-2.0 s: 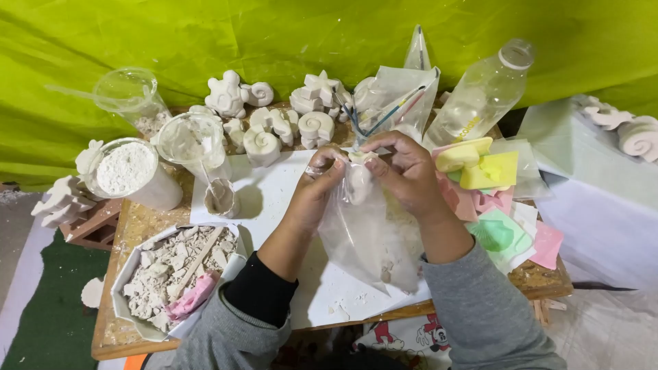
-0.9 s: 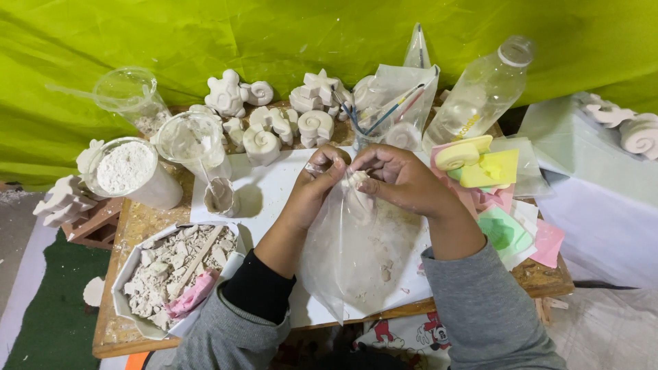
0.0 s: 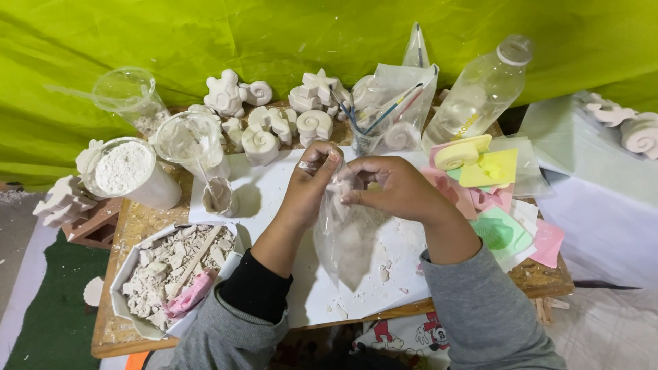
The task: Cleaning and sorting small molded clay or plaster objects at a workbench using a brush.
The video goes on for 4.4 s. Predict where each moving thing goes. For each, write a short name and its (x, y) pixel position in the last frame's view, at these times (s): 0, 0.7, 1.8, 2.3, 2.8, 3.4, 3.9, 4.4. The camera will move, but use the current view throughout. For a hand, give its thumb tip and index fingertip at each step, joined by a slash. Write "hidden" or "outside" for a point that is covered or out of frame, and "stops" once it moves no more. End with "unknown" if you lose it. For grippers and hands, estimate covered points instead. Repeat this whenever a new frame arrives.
clear plastic bag: (347, 228) (373, 199) (365, 168) (362, 168) (332, 161) (378, 112) (352, 103) (322, 159)
small white plaster figure: (345, 200) (357, 181) (352, 169) (357, 168) (334, 178) (361, 159) (351, 137) (332, 189)
left hand: (335, 151)/(336, 155) (375, 189)/(369, 178) (345, 156)/(344, 140) (341, 155)/(345, 138) (303, 150)/(312, 146) (349, 159)/(335, 157) (334, 155)/(327, 157) (315, 141)/(317, 154)
right hand: (343, 200)/(337, 177) (364, 156)/(363, 138) (375, 141)/(377, 139) (383, 134)/(378, 149) (332, 209)/(340, 152) (359, 158)/(365, 143) (357, 150)/(367, 120) (339, 181)/(332, 169)

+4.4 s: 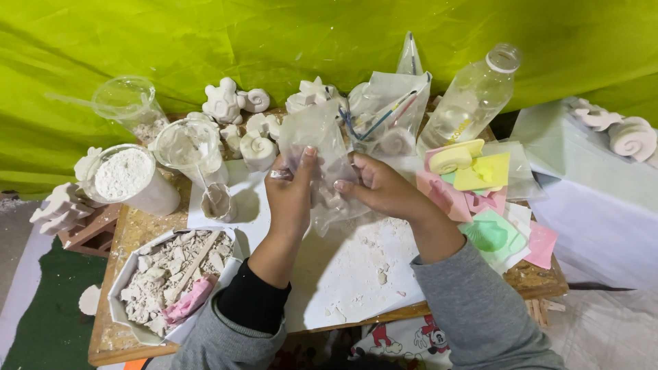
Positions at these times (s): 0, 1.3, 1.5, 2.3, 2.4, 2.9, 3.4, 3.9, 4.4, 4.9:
clear plastic bag: (319, 164) (343, 192) (345, 194) (341, 199) (340, 201) (336, 205) (345, 194) stops
teal paintbrush: (385, 117) (409, 130) (398, 152) (357, 177) (355, 179) (348, 192) (342, 205) (345, 204) hidden hidden
left hand: (312, 146)/(314, 159) (330, 162)/(336, 159) (328, 161)/(334, 159) (328, 175)/(335, 177) (324, 174)/(331, 175) (318, 174)/(325, 176) (321, 169)/(329, 171) stops
right hand: (336, 186)/(329, 173) (480, 127)/(488, 125) (463, 135)/(472, 132) (362, 179)/(354, 160) (354, 185)/(340, 172) (338, 190)/(335, 181) (352, 173)/(362, 152) (401, 136)/(412, 117) (366, 156)/(360, 135) (373, 152)/(361, 145)

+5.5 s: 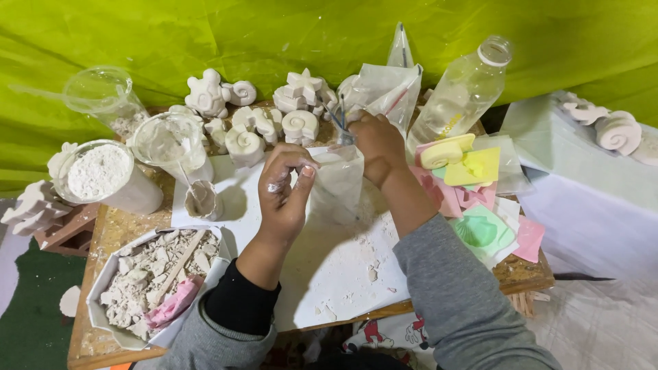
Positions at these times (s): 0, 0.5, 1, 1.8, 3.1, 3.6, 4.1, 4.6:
clear plastic bag: (336, 183) (335, 185) (335, 183) (334, 185) (326, 190) stops
small clear cup with paintbrushes: (349, 132) (349, 132) (347, 135) (350, 134) (337, 142) (322, 153) stops
left hand: (309, 164)/(315, 166) (310, 164)/(316, 167) (309, 164)/(317, 166) (309, 163)/(317, 166) (304, 136)/(321, 143) (309, 137)/(320, 135) (309, 145)/(325, 141) (314, 145)/(326, 142)
right hand: (356, 144)/(352, 137) (361, 153)/(349, 128) (365, 151)/(357, 136) (352, 155)/(348, 138) (337, 162)/(333, 159) (333, 161)/(332, 162) (328, 164)/(315, 159) (343, 161)/(322, 166)

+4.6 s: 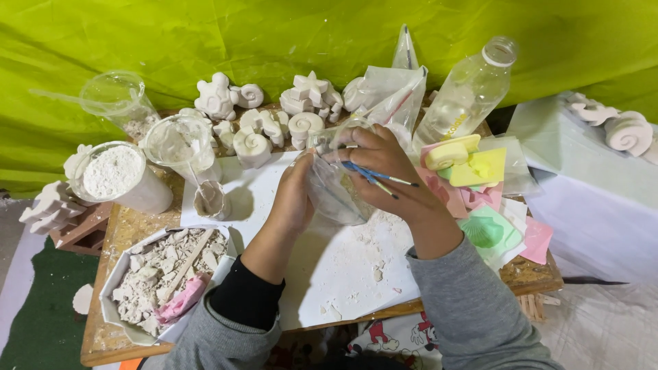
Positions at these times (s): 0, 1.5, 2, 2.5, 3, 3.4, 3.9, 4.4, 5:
small clear cup with paintbrushes: (329, 147) (331, 135) (328, 127) (328, 121) (351, 135) (360, 139) (343, 130) stops
small strip of paint pots: hidden (356, 114) (389, 144) (378, 144) (374, 137) (383, 135) (381, 125) (375, 133) (349, 168)
left hand: (320, 144)/(332, 142) (296, 136)/(325, 145) (292, 143)/(315, 156) (294, 139)/(320, 147) (312, 161)/(312, 159) (326, 167)/(322, 171) (320, 179)/(317, 165) (342, 170)/(345, 169) (336, 174)/(339, 170)
right hand: (349, 160)/(329, 164) (392, 199)/(366, 122) (399, 105)/(401, 114) (353, 136)/(355, 137) (359, 132)/(359, 127) (364, 129)/(372, 133) (368, 119)/(368, 112) (372, 139)/(369, 125) (345, 164)/(343, 157)

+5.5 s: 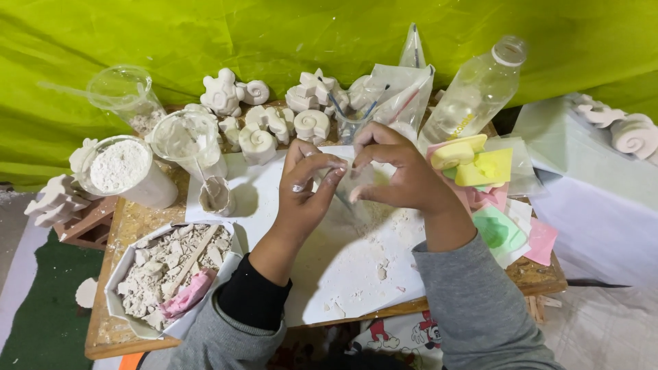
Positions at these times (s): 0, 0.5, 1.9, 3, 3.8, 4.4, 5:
clear plastic bag: (344, 195) (343, 179) (333, 170) (332, 179) (332, 181) (408, 110) (393, 127)
teal paintbrush: (344, 203) (338, 185) (327, 177) (325, 181) (374, 146) (410, 121) (391, 125)
left hand: (340, 167)/(344, 164) (316, 148)/(322, 151) (294, 143)/(306, 142) (304, 142)/(297, 157) (324, 157)/(313, 176) (321, 147)/(332, 158) (308, 149)/(315, 152)
right hand: (346, 189)/(352, 173) (361, 148)/(374, 146) (365, 138)/(352, 132) (339, 164)/(334, 152) (329, 184)/(330, 175) (427, 101)/(418, 96) (405, 133)/(409, 94)

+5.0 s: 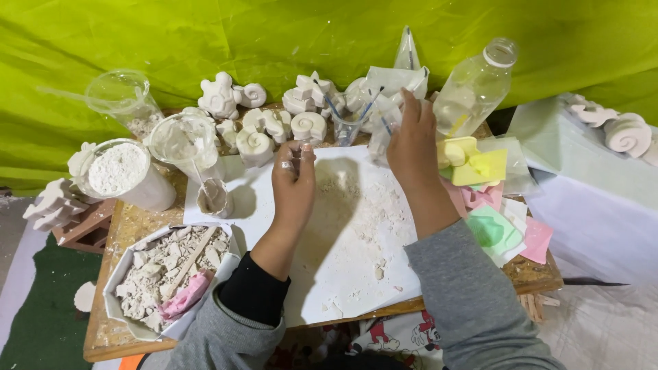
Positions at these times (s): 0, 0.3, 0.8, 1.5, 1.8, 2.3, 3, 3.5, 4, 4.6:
clear plastic bag: (389, 128) (391, 121) (394, 114) (401, 127) stops
teal paintbrush: (387, 126) (387, 123) (389, 117) (398, 139) stops
clear plastic bag: (517, 166) (517, 166) (517, 166) (517, 166) (517, 166) (504, 158) (509, 153) (517, 124) (345, 176) (350, 194)
left hand: (305, 150)/(312, 153) (308, 151)/(313, 152) (313, 152)/(316, 150) (315, 156)/(317, 153) (316, 155)/(317, 152) (319, 160)/(320, 157) (321, 163)/(324, 160) (340, 162)/(359, 157) (313, 153)/(303, 134) (342, 165)/(337, 162)
right hand: (400, 134)/(404, 96) (394, 131)/(394, 116) (371, 159)/(376, 143) (461, 92)/(462, 98) (478, 91)/(478, 99) (508, 159)/(531, 164) (533, 133)/(538, 137) (554, 148)/(548, 150) (394, 187)/(395, 194) (378, 169)/(373, 132)

